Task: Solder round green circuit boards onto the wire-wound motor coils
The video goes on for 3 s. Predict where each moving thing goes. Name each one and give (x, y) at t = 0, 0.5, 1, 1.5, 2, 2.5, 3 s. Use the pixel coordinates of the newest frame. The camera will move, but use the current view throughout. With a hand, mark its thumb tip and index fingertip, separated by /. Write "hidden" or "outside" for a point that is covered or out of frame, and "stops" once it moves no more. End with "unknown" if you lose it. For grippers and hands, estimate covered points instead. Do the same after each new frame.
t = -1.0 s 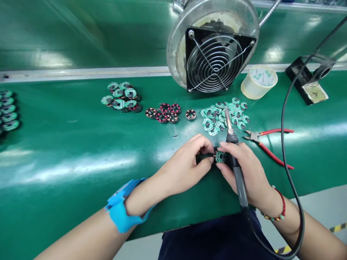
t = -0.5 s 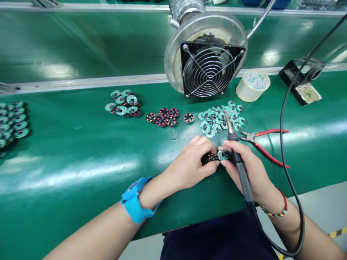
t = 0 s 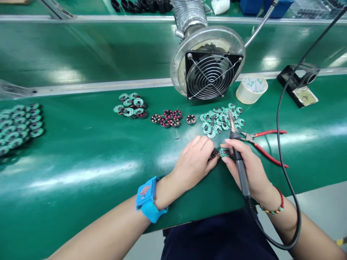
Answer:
soldering iron: (238, 156) (242, 155) (239, 162) (238, 160) (248, 156) (243, 159) (227, 156)
round green circuit board: (225, 152) (226, 153) (219, 161) (197, 136) (126, 117) (122, 117) (117, 115)
wire-wound motor coil: (214, 153) (214, 151) (218, 164) (198, 139) (129, 121) (126, 120) (121, 119)
wire-wound motor coil: (156, 118) (156, 118) (156, 118) (156, 118) (156, 118) (150, 117) (212, 158)
left hand: (216, 153)/(212, 156) (217, 157)/(219, 151) (225, 157)/(230, 154) (198, 139)/(199, 131) (124, 115)/(120, 117) (161, 121)/(158, 117) (222, 157)/(210, 161)
right hand: (225, 158)/(223, 142) (226, 161)/(227, 144) (224, 168)/(219, 155) (222, 165)/(221, 148) (230, 162)/(235, 142) (229, 162)/(227, 146) (217, 164)/(209, 150)

